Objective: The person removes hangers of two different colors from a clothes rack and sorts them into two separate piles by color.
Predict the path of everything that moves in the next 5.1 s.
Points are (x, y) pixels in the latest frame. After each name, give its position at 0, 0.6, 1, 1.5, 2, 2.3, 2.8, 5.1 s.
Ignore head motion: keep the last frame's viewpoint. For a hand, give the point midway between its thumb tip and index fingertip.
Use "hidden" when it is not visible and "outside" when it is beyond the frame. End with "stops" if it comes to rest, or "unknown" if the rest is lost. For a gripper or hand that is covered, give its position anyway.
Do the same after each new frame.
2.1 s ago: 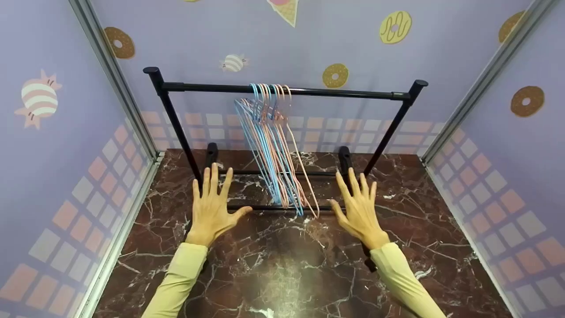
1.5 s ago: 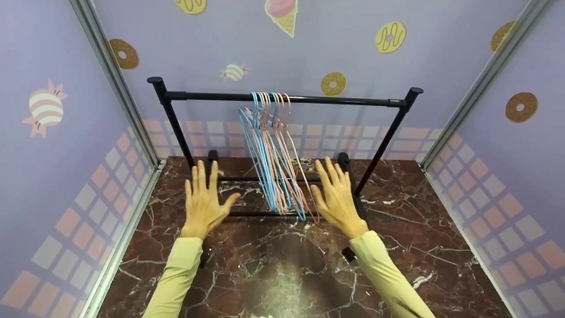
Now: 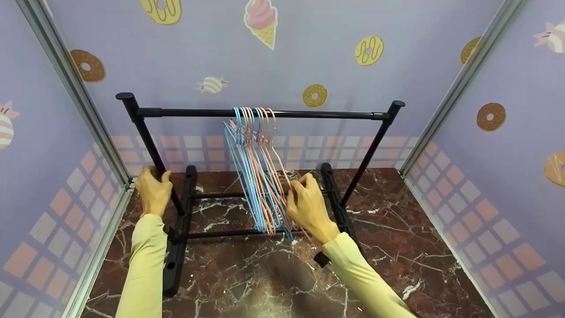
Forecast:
pink wire hanger: (280, 172) (279, 171) (281, 167) (296, 166) (315, 172) (343, 192) (385, 210) (387, 232)
right hand: (287, 186) (288, 184) (293, 179) (312, 181) (340, 199) (370, 222) (412, 250) (393, 233)

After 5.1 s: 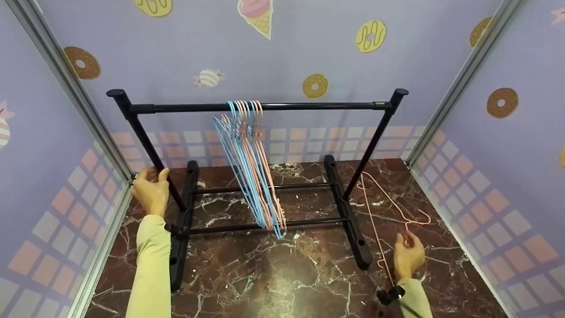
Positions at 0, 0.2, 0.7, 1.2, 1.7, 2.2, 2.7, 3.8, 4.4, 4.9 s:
pink wire hanger: (267, 168) (267, 168) (267, 168) (267, 168) (267, 168) (263, 166) (265, 166) (311, 166) (336, 184) (367, 201)
right hand: (397, 226) (381, 210) (323, 181) (282, 164) (264, 166) (262, 171) (262, 173) (321, 183) (352, 204) (378, 219)

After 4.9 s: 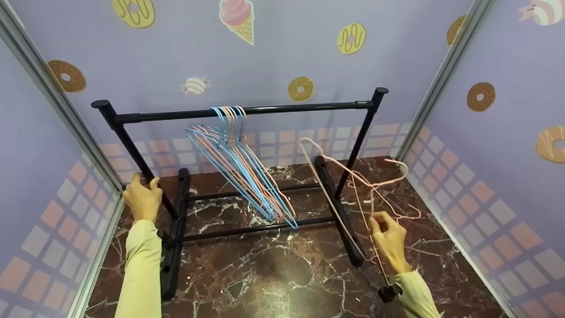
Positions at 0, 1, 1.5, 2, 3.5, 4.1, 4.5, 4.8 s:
pink wire hanger: (355, 199) (388, 209) (383, 215) (380, 217) (369, 221) stops
right hand: (367, 215) (396, 228) (393, 231) (391, 232) (325, 191) (281, 171) (265, 171) (265, 175)

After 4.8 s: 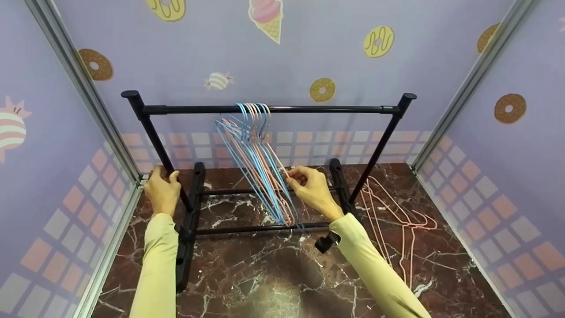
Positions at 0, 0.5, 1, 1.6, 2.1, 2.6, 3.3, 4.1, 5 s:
pink wire hanger: (277, 169) (281, 167) (286, 158) (294, 159) (299, 166) (311, 179) (338, 201) (372, 217) (406, 222)
right hand: (284, 175) (291, 172) (299, 170) (307, 169) (319, 180) (331, 198) (360, 223) (388, 240) (412, 251)

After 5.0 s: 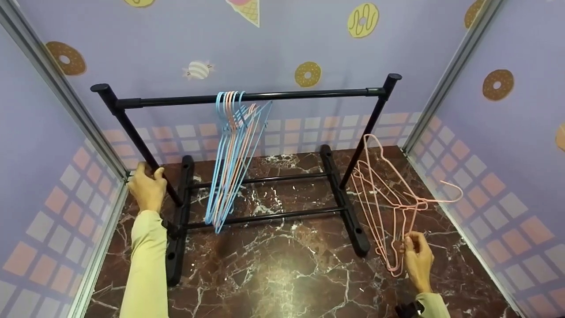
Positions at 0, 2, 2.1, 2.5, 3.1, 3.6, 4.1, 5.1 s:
pink wire hanger: (395, 205) hidden (377, 210) stops
blue wire hanger: (242, 161) (242, 161) (242, 161) (242, 161) (242, 161) (242, 161) (242, 161) (231, 153)

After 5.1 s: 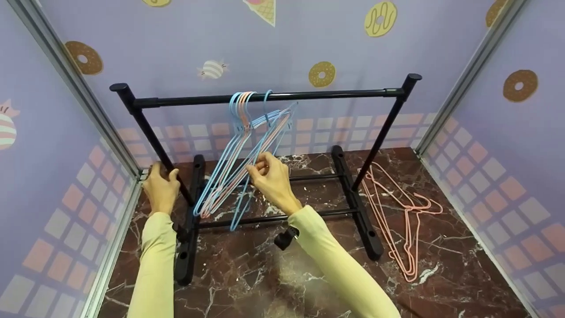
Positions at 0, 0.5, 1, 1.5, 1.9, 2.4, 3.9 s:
blue wire hanger: (261, 157) (285, 165) (305, 175) (322, 186) (336, 185) (356, 187) (416, 194)
right hand: (249, 162) (275, 178) (301, 189) (330, 205) (354, 205) (381, 208) (420, 220)

